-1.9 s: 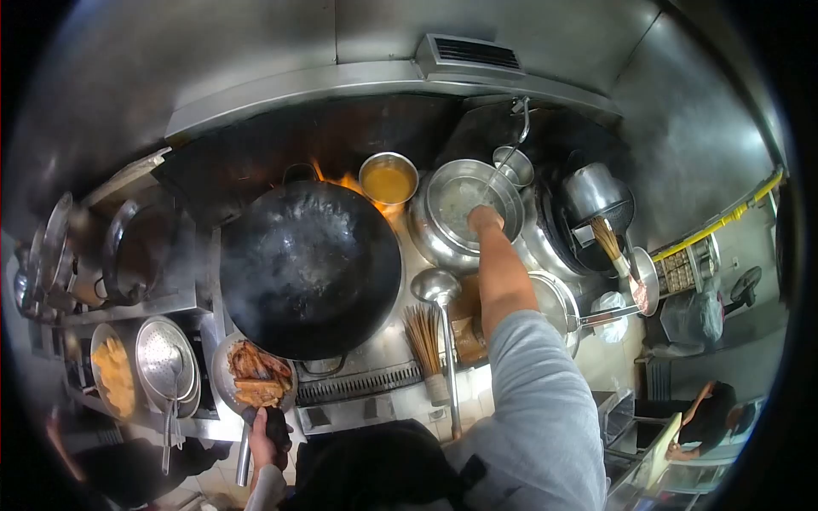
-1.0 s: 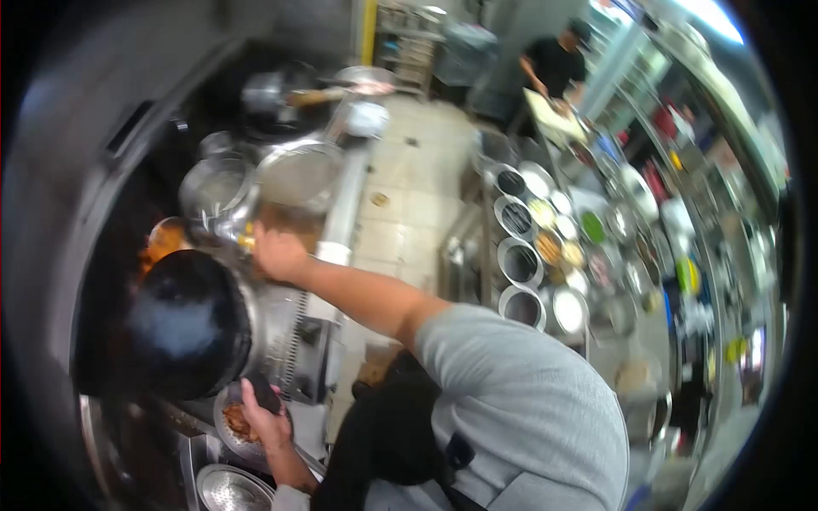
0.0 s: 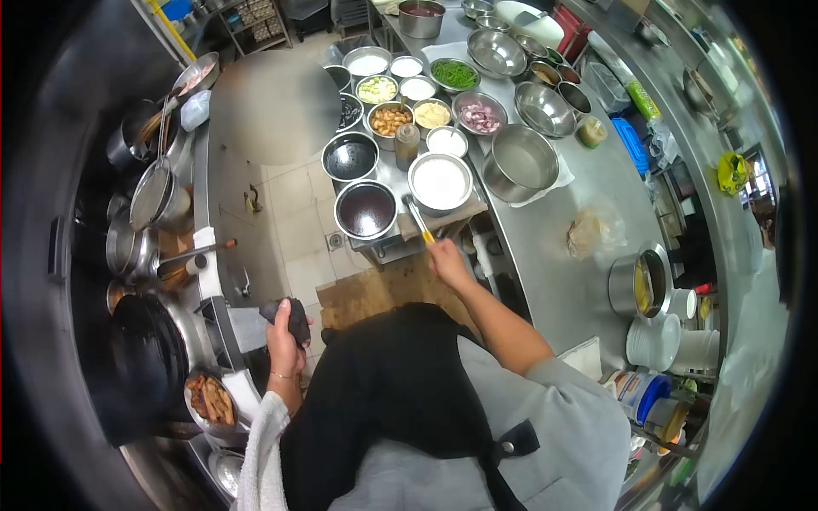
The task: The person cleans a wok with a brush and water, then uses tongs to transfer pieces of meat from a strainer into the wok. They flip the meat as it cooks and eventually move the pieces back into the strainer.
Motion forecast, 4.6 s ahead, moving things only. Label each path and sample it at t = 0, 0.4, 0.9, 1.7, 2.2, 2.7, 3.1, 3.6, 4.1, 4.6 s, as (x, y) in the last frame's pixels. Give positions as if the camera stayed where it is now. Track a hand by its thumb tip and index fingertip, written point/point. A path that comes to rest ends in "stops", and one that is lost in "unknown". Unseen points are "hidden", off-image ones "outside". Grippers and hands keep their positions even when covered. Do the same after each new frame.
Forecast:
yellow-handled metal tongs: (421, 222) (409, 216) (230, 334) hidden hidden hidden hidden hidden hidden hidden
bamboo wok brush: (180, 273) (180, 273) (180, 273) (180, 273) (168, 275) (117, 322) (105, 319) (162, 383) (120, 331) (142, 353)
dark cloth pot holder: (293, 319) (270, 362) (237, 380) (187, 404) (207, 405) (213, 422) (253, 451) (258, 445) (252, 440) (242, 440)
left hand: (282, 298)/(292, 304) (257, 344)/(269, 349) (226, 370)/(238, 371) (176, 397)/(183, 394) (197, 406)/(203, 402) (203, 427)/(211, 421) (243, 458)/(249, 449) (248, 455)/(253, 445) (244, 449)/(250, 439) (233, 447)/(239, 439)
right hand: (429, 239)/(434, 249) (426, 219)/(437, 229) (173, 249)/(138, 235) (149, 279)/(146, 278) (182, 275)/(165, 268) (126, 308)/(113, 308) (119, 323)/(117, 318) (134, 353)/(134, 353) (114, 327)/(118, 326) (140, 343)/(141, 344)

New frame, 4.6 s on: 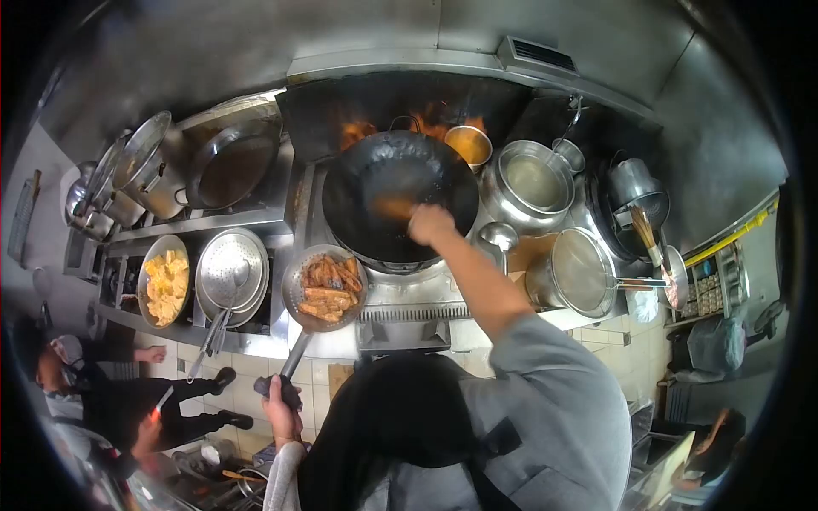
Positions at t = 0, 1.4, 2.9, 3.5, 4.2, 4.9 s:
bamboo wok brush: (399, 208) (357, 219) (394, 233) (476, 302) (471, 295) (471, 295)
long steel ladle: (502, 258) (502, 258) (502, 258) (502, 258) (502, 258) (490, 288)
dark cloth pot holder: (282, 391) (407, 278) (411, 276) (411, 278) (411, 280) (423, 370)
left hand: (272, 374)/(283, 379) (406, 283)/(406, 264) (411, 282)/(411, 264) (409, 284)/(410, 265) (409, 285)/(410, 264) (419, 374)/(418, 371)
right hand: (414, 226)/(412, 217) (393, 222)/(389, 205) (429, 231)/(427, 223) (485, 327)/(497, 310) (509, 327)/(518, 324) (495, 351)/(501, 347)

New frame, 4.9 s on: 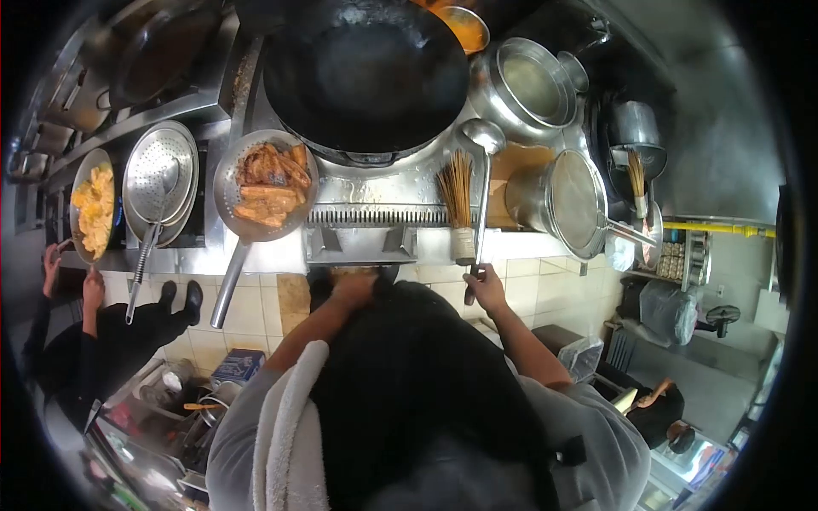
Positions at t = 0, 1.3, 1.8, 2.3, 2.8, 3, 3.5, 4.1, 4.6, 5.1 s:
long steel ladle: (483, 204) (349, 66) (160, 68) (141, 77) (410, 59) (413, 165) (428, 178) (431, 95) (477, 172) (472, 186)
dark cloth pot holder: (381, 284) hidden (250, 335) (180, 331) (198, 318) (210, 325) (215, 330) (233, 314) (230, 296) (251, 273)
left hand: (377, 289)/(375, 284) (417, 275)/(416, 272) (261, 339)/(253, 322) (191, 333)/(186, 315) (209, 321)/(205, 299) (222, 323)/(217, 299) (217, 318)/(221, 305) (236, 303)/(240, 296) (235, 284)/(240, 278) (239, 248)/(258, 247)
right hand: (468, 272)/(473, 268) (436, 177)/(431, 132) (195, 87)/(197, 55) (195, 73)/(199, 60) (430, 117)/(442, 74) (440, 201)/(451, 160) (447, 215)/(446, 168) (429, 144)/(436, 110) (462, 216)/(470, 173) (468, 222)/(465, 178)

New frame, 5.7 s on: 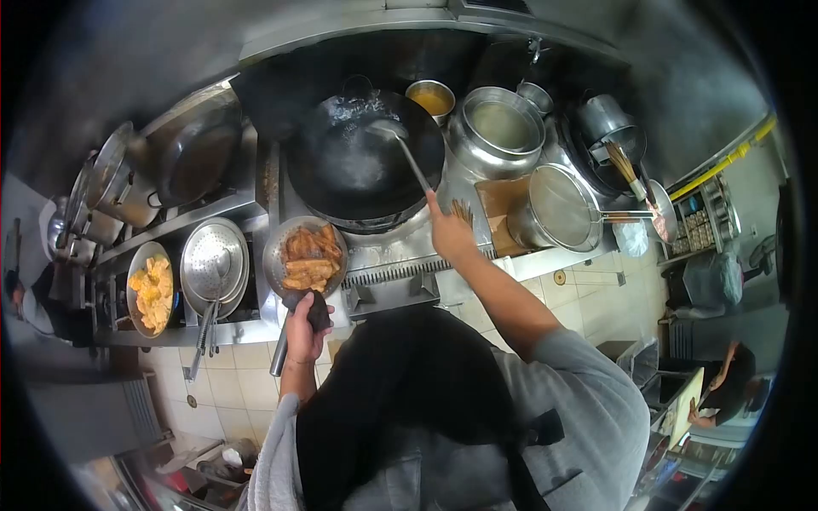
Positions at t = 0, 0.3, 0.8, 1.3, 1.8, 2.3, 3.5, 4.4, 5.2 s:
yellow-handled metal tongs: hidden hidden hidden hidden hidden hidden outside hidden (311, 271)
long steel ladle: (417, 172) (397, 182) (414, 196) (499, 217) (471, 236) stops
dark cloth pot holder: (312, 308) (313, 317) (317, 313) (304, 327) (280, 367) (265, 346) outside hidden hidden
left hand: (309, 291)/(316, 293) (311, 300)/(318, 303) (318, 296)/(321, 294) (302, 312)/(306, 313) (277, 352)/(282, 351) (267, 341)/(272, 331) outside outside (218, 368)/(214, 356)
right hand: (445, 227)/(434, 191) (433, 230)/(422, 193) (436, 244)/(430, 210) (504, 275)/(509, 244) (391, 270)/(390, 266) (380, 342)/(384, 333) outside outside (330, 280)/(333, 262)

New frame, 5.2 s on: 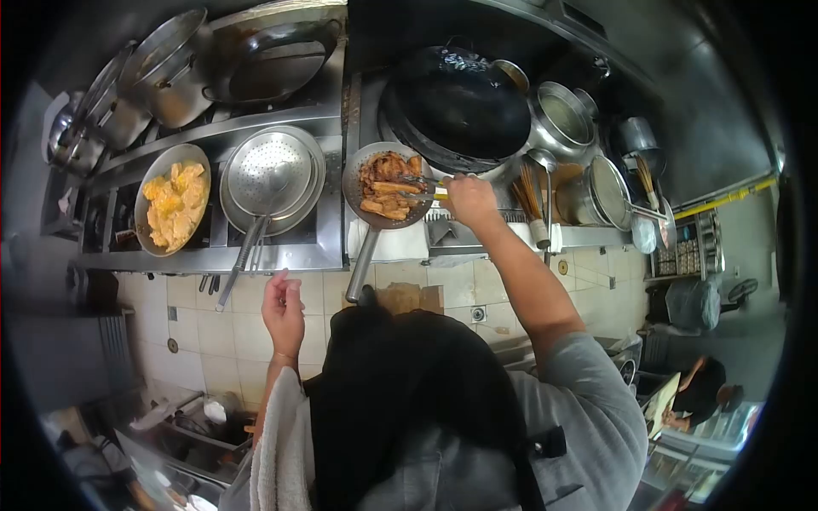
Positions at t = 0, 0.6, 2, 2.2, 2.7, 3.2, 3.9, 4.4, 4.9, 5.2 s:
yellow-handled metal tongs: (424, 188) (426, 174) (466, 103) (445, 160) (424, 171) (472, 136) (501, 88) (490, 86) (444, 176) (439, 184)
golden fried meat strips: (394, 188) (393, 184) (444, 97) stops
dark browned meat pieces: (391, 166) (391, 166) (391, 166) (391, 166) (390, 168) (422, 127) (473, 87) (467, 91) stops
left hand: (294, 283)/(289, 268) (303, 277)/(292, 269) (307, 357)/(298, 355) (313, 353)/(304, 352) (319, 343)/(310, 340) (315, 336)/(306, 335) (337, 347)/(329, 346) (346, 355)/(336, 355) (340, 349)/(331, 349) (329, 351)/(320, 350)
right hand: (446, 200)/(451, 184) (448, 176)/(450, 163) (472, 114)/(486, 107) (463, 165)/(466, 148) (440, 179)/(447, 166) (491, 148)/(493, 128) (510, 94)/(517, 89) (496, 99)/(507, 94) (452, 182)/(466, 178) (454, 189)/(460, 189)

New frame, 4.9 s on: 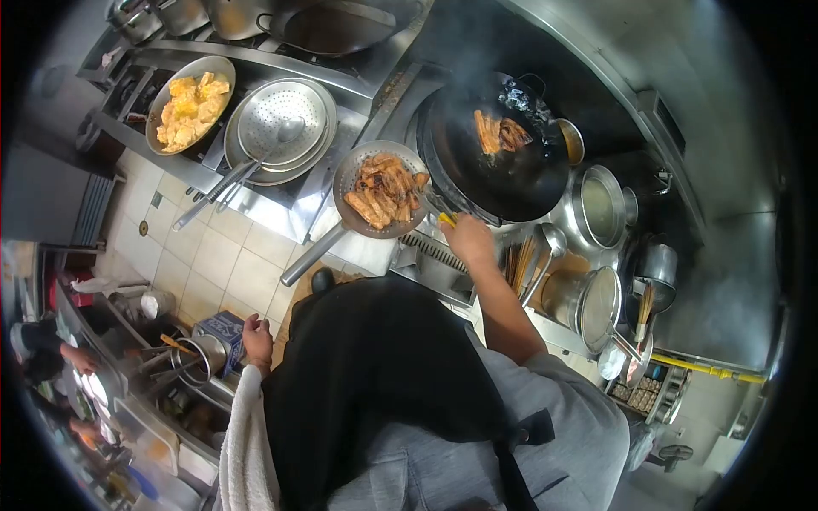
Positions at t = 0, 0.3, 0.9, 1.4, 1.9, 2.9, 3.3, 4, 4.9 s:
yellow-handled metal tongs: (436, 211) (431, 214) (435, 219) (408, 244) (403, 232) (501, 207) (537, 193) (565, 156) (424, 219)
browned meat strips: (390, 204) (390, 204) (390, 204) (388, 203) (389, 201) (464, 157) (501, 183) (541, 155) (524, 158)
left hand: (265, 317)/(258, 312) (254, 312)/(249, 307) (263, 308)/(258, 302) (267, 310)/(261, 304) (265, 309)/(259, 303) (261, 308)/(256, 302) (275, 319)/(268, 314) (277, 332)/(268, 326) (270, 335)/(263, 329)
right hand: (440, 222)/(458, 223) (441, 228)/(450, 229) (446, 236)/(454, 222) (417, 259)/(428, 235) (416, 249)/(425, 233) (508, 235)/(523, 216) (553, 202)/(559, 193) (571, 173)/(577, 178) (435, 231)/(447, 227)

